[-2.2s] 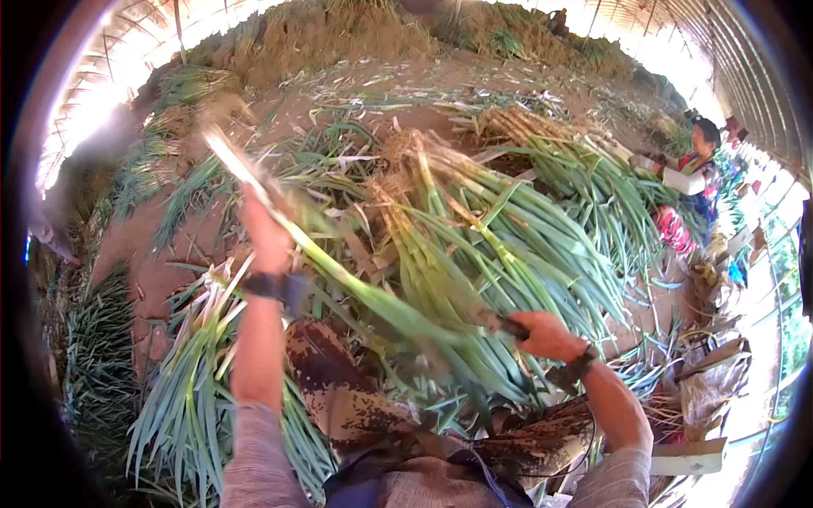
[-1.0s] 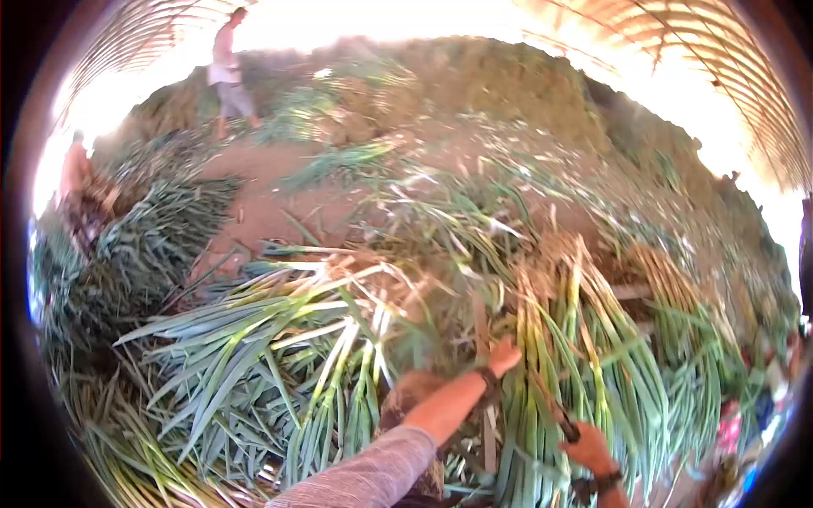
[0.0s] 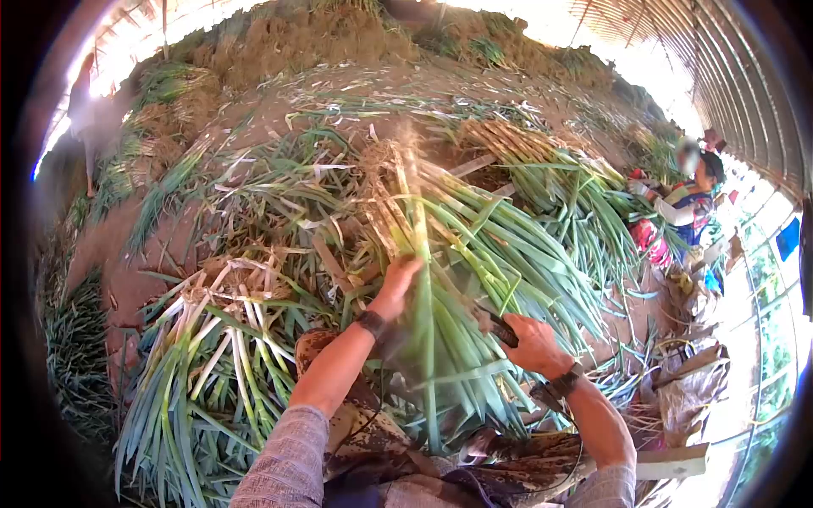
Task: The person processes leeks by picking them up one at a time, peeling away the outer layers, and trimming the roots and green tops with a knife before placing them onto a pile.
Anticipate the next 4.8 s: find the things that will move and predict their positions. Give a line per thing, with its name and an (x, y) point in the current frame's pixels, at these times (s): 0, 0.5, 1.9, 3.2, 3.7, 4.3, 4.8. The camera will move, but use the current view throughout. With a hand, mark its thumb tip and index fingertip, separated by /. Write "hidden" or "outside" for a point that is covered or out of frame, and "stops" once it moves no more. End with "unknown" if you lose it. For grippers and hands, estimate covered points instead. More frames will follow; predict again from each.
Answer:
black-handled knife: (493, 323) (464, 306) (442, 251) (479, 239) (508, 291) (528, 307) (530, 317)
thick leek: (422, 273) (408, 271) (393, 280) (401, 273) (434, 298) (470, 317) (443, 314)
left hand: (420, 254)/(423, 253) (400, 248)/(412, 248) (377, 240)/(398, 256) (392, 239)/(411, 256) (435, 274)/(444, 292) (480, 303)/(473, 320) (447, 294)/(446, 305)
right hand: (505, 339)/(505, 320) (475, 327)/(479, 312) (456, 273)/(457, 250) (492, 254)/(492, 238) (530, 315)/(530, 299) (535, 330)/(540, 312) (537, 344)/(543, 323)

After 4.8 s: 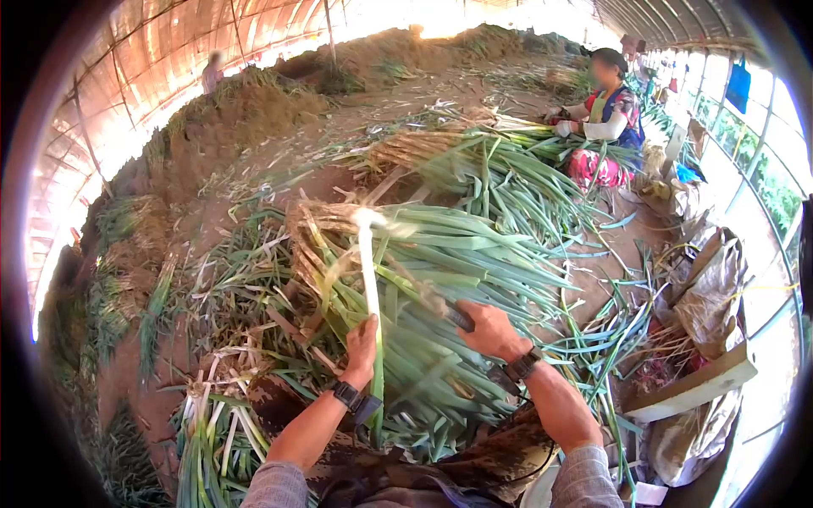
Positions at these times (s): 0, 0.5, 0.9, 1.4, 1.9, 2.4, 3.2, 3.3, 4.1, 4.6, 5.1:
black-handled knife: (441, 305) (430, 307) (446, 276) (428, 348) (422, 362) (417, 365) (394, 340) (390, 325) (384, 303) (386, 273) (393, 275)
thick leek: (376, 333) (388, 331) (375, 332) (208, 273) (150, 379) hidden hidden hidden hidden hidden hidden
long leek: hidden hidden hidden hidden hidden (335, 320) (333, 305) (335, 304) (327, 298) (348, 305) (355, 308)
left hand: (369, 314)/(375, 323) (386, 321)/(391, 331) (373, 316)/(380, 326) (157, 187)/(180, 195) (145, 321)/(138, 316) (325, 315)/(319, 314) (317, 292)/(329, 289) (319, 292)/(331, 289) (307, 268)/(330, 285) (334, 277)/(357, 297) (339, 281)/(361, 301)
right hand: (461, 328)/(458, 305) (457, 323)/(451, 300) (463, 316)/(463, 292) (454, 357)/(443, 340) (443, 370)/(431, 355) (436, 378)/(428, 361) (414, 344)/(403, 323) (413, 339)/(402, 317) (401, 321)/(396, 299) (402, 293)/(404, 270) (406, 294)/(408, 271)

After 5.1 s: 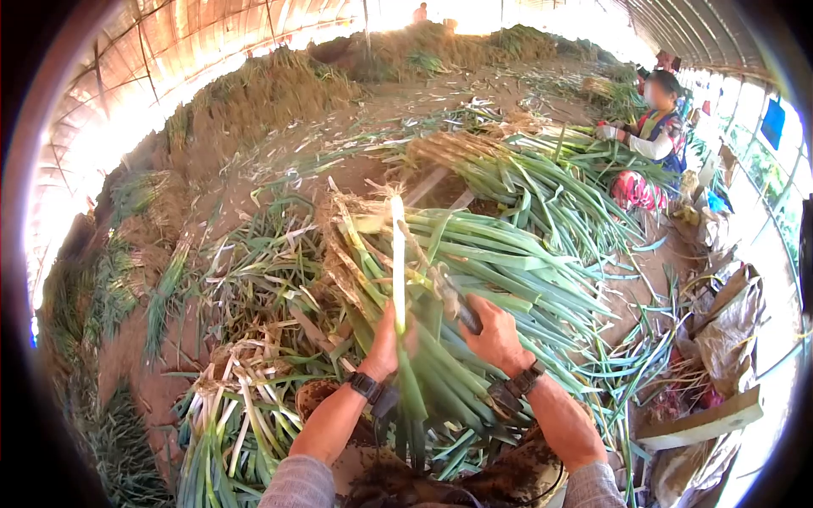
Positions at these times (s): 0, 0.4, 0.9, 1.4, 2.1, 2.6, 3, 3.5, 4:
black-handled knife: (451, 298) (453, 304) (460, 307) (417, 376) (443, 339) (441, 351) (458, 342) (454, 356) (467, 344)
long leek: (401, 328) (403, 332) (399, 329) (254, 301) hidden hidden hidden hidden hidden
slender leek: hidden hidden hidden hidden (369, 292) (371, 280) (389, 302) (387, 314) (397, 325)
left hand: (386, 298)/(409, 321) (387, 303)/(410, 322) (386, 307)/(409, 329) (204, 245)/(239, 257) (267, 321)/(272, 327) (379, 280)/(356, 275) (392, 292)/(394, 293) (372, 282)/(386, 287) (389, 291)/(389, 295)
right hand: (464, 321)/(469, 295) (468, 328)/(471, 306) (475, 329)/(476, 304) (457, 385)/(442, 372) (468, 358)/(468, 345) (462, 369)/(461, 352) (478, 363)/(478, 341) (479, 371)/(474, 353) (486, 368)/(482, 346)

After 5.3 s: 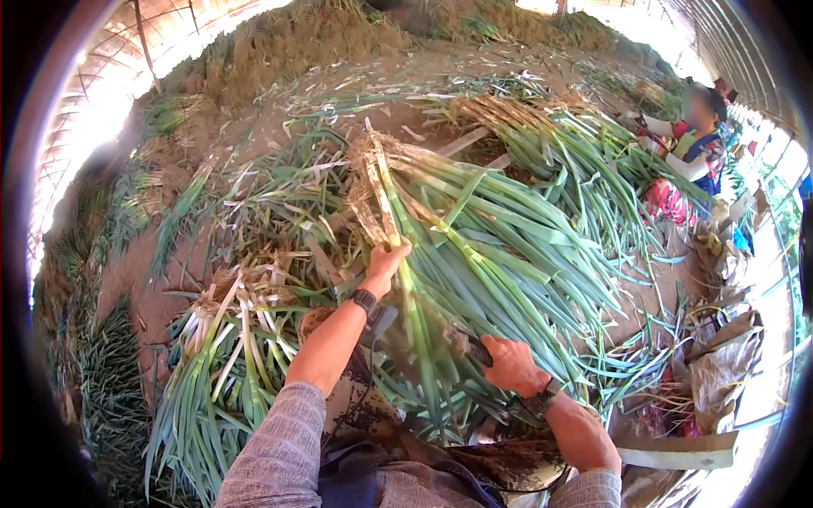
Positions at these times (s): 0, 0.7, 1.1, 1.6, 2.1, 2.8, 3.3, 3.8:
slender leek: (405, 269) (403, 266) (406, 267) (401, 281) (405, 297) (408, 266) (375, 257) (355, 274)
left hand: (408, 243)/(406, 243) (407, 235)/(404, 237) (409, 242)/(406, 244) (401, 272)/(393, 262) (401, 290)/(399, 297) (401, 269)/(398, 260) (384, 243)/(370, 238) (345, 258)/(335, 258)
right hand: (486, 357)/(485, 343) (486, 357)/(484, 341) (491, 356)/(489, 341) (479, 365)/(481, 352) (480, 360)/(478, 344) (479, 359)/(477, 345) (475, 350)/(474, 335) (473, 346)/(472, 328)

